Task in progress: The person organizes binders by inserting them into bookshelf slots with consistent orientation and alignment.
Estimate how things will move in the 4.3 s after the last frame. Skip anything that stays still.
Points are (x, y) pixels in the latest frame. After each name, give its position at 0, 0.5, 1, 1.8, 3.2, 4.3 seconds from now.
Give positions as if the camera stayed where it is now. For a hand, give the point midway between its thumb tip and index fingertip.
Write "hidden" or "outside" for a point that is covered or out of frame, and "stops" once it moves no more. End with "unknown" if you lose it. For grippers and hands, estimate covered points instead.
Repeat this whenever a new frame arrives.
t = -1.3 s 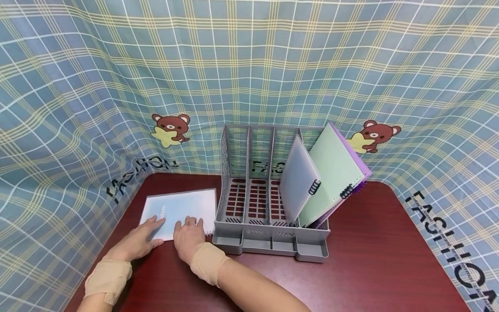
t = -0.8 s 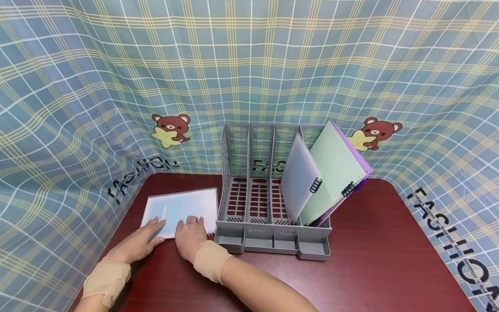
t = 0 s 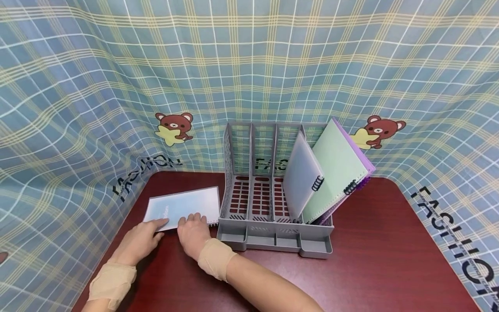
light blue translucent binder notebook: (184, 207) (176, 207) (140, 190) (238, 131) (296, 162) (295, 172)
left hand: (164, 228) (154, 215) (137, 198) (147, 170) (226, 196) (226, 198)
right hand: (185, 233) (180, 224) (169, 200) (252, 164) (300, 182) (294, 202)

